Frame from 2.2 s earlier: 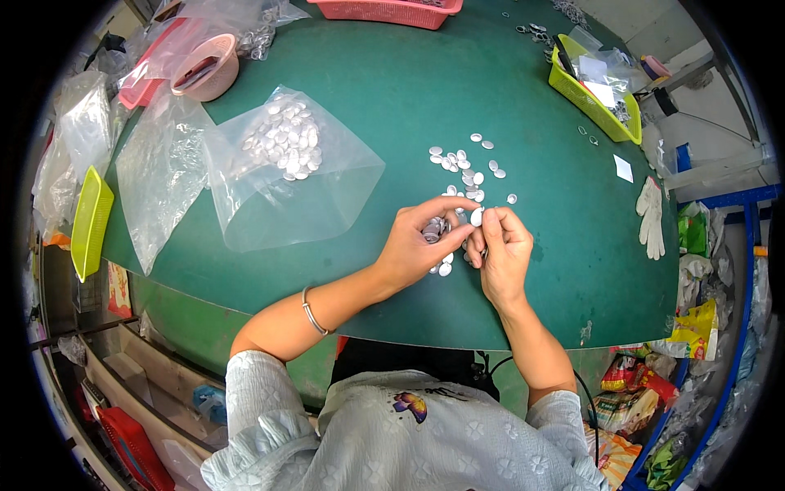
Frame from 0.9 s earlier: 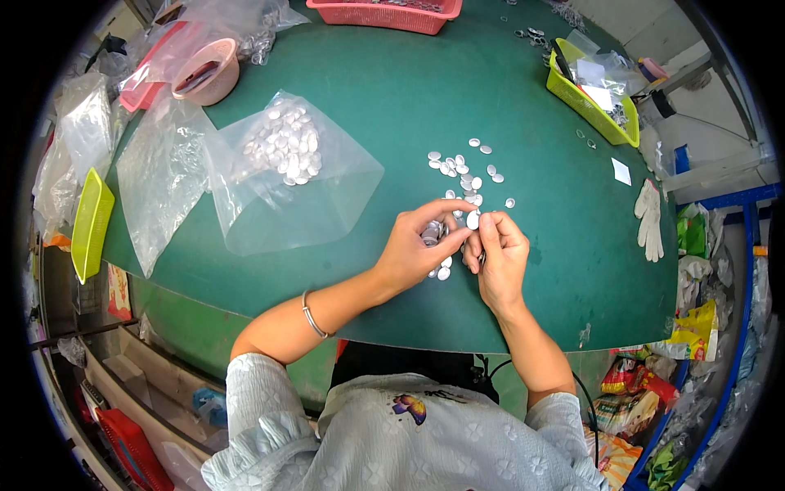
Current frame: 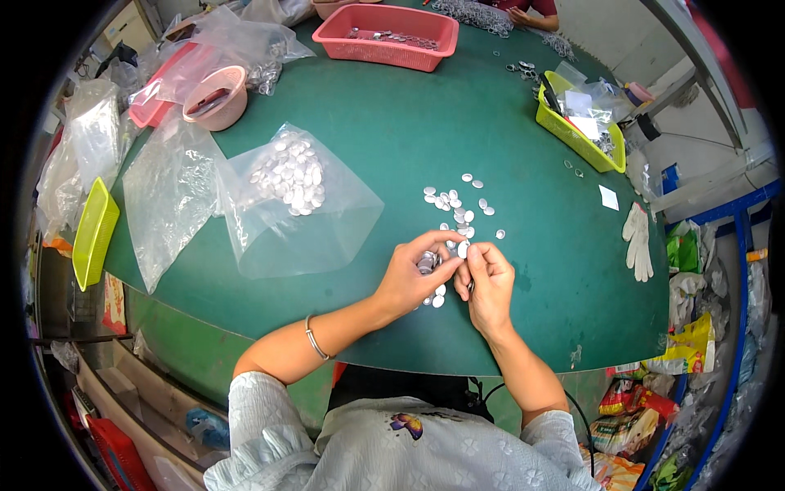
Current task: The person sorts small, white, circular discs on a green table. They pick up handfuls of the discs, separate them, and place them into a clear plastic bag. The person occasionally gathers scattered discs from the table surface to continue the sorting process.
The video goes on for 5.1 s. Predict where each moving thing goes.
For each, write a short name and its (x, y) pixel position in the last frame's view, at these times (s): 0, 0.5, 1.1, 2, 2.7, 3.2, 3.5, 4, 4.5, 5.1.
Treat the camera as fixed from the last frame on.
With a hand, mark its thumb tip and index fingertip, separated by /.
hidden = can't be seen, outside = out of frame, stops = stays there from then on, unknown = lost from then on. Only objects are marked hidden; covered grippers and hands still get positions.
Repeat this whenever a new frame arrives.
handful of silvery white discs: (471, 286) (471, 286) (471, 286) (471, 286) (472, 286) (473, 286) (472, 287) (475, 288) (483, 276) (469, 268)
left hand: (458, 264)/(463, 239) (459, 264)/(462, 240) (458, 264)/(462, 240) (458, 265)/(462, 238) (457, 266)/(465, 241) (458, 266)/(469, 243) (459, 265)/(469, 243) (460, 264)/(469, 240) (436, 242)/(445, 248) (457, 270)/(457, 246)
right hand: (473, 247)/(462, 257) (474, 247)/(462, 256) (473, 247)/(461, 258) (471, 247)/(460, 255) (475, 247)/(462, 257) (475, 251)/(464, 257) (478, 249)/(463, 257) (477, 246)/(460, 258) (496, 236)/(475, 244) (501, 240)/(457, 225)

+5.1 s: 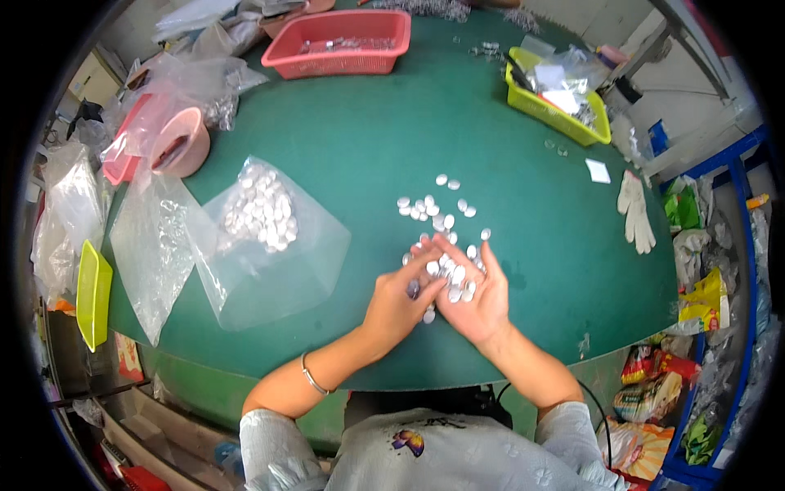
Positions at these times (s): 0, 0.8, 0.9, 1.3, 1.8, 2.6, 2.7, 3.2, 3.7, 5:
handful of silvery white discs: (415, 288) (408, 277) (400, 285) (403, 277) (411, 293) (407, 279) (406, 278) (416, 289) (420, 291) (407, 285)
left hand: (442, 283)/(439, 257) (428, 271)/(430, 261) (410, 259)/(418, 259) (432, 268)/(429, 270) (424, 268)/(430, 271) (439, 273)/(430, 251) (434, 268)/(425, 252) (426, 258)/(430, 275) (445, 287)/(440, 273) (413, 252)/(430, 271)

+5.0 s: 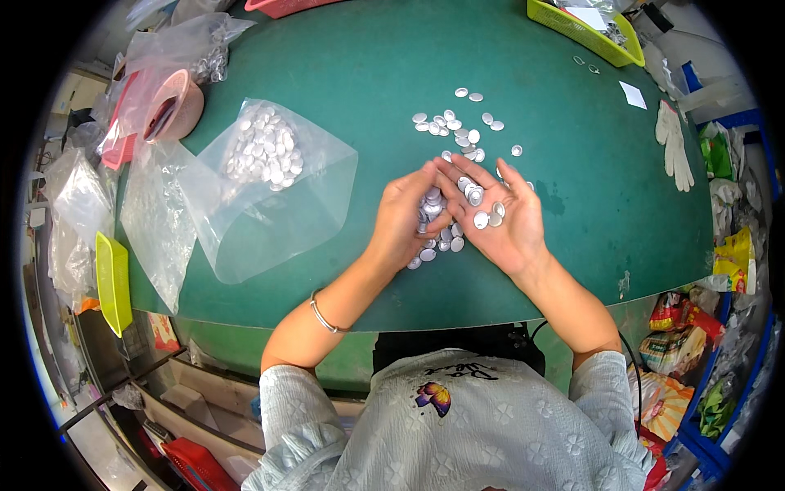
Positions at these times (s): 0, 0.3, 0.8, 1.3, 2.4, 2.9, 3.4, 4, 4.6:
handful of silvery white discs: (429, 209) (444, 213) (419, 209) (448, 216) (441, 209) (443, 205) hidden hidden hidden
handful of silvery white discs: (480, 203) (483, 207) (487, 200) (483, 217) (481, 214) (484, 213) hidden hidden (499, 210)
left hand: (433, 170)/(455, 192) (473, 207)/(469, 183) (422, 171)/(436, 185) (472, 211)/(471, 187) (467, 208)/(463, 183) (466, 204)/(463, 182) (482, 179)/(482, 170) (490, 156)/(491, 162) (453, 165)/(463, 171)
right hand: (502, 159)/(453, 157) (502, 162)/(450, 157) (511, 158)/(461, 151) (494, 171)/(448, 162) (499, 167)/(456, 161) (499, 161)/(454, 155) (507, 164)/(488, 152) (491, 151)/(471, 143) (494, 160)/(476, 172)

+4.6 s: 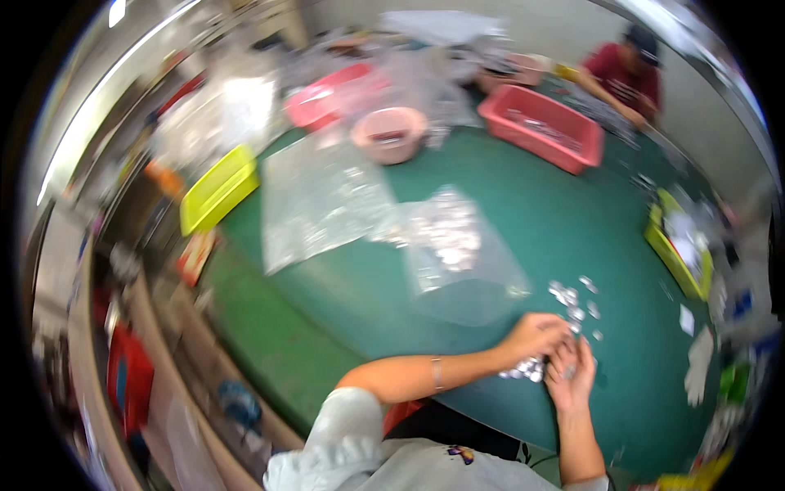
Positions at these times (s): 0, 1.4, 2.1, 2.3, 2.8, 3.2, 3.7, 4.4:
handful of silvery white discs: hidden (545, 347) (543, 365) (541, 347) (536, 351) (548, 372) (540, 355) (540, 362)
left hand: (563, 328)/(565, 334) (561, 354)/(557, 356) (558, 371)/(562, 358) (562, 340)/(565, 351) (557, 354)/(552, 366) (555, 377)/(568, 360) (555, 331)/(566, 346) (558, 338)/(561, 358)
right hand: (584, 337)/(570, 339) (601, 339)/(577, 321) (597, 340)/(570, 321) (597, 341)/(572, 322) (592, 341)/(567, 323) (582, 342)/(559, 327) (587, 340)/(567, 326) (566, 345)/(554, 338)

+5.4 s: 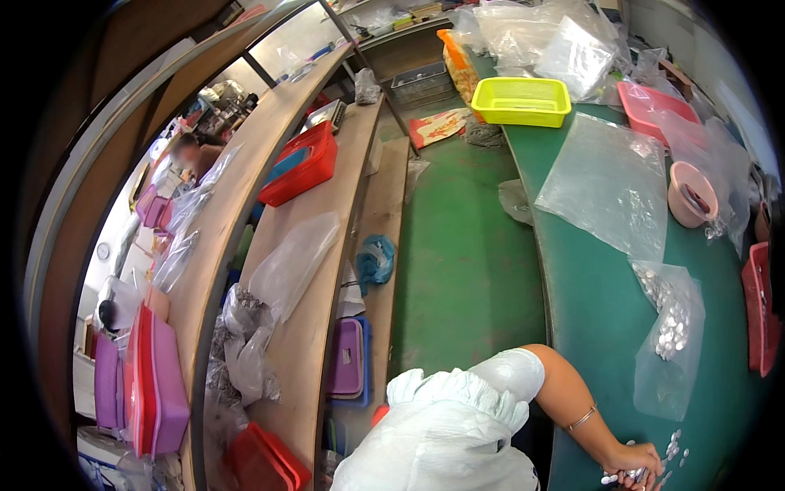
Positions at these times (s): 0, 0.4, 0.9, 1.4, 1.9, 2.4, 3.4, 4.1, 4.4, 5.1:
left hand: (659, 477)/(654, 489) (659, 474)/(650, 487) (652, 488)/outside outside (649, 490)/outside (662, 479)/(652, 489) (653, 480)/(647, 483) (654, 482)/(643, 488) (655, 479)/(643, 486) (662, 463)/(650, 474)
right hand: (652, 484)/(661, 478) (654, 487)/(666, 483) (650, 490)/(667, 487) outside/(667, 481) (651, 481)/(666, 477) (655, 479)/(663, 474) (656, 483)/(662, 476) (658, 481)/(661, 477) (652, 489)/(658, 478) outside/(658, 482)

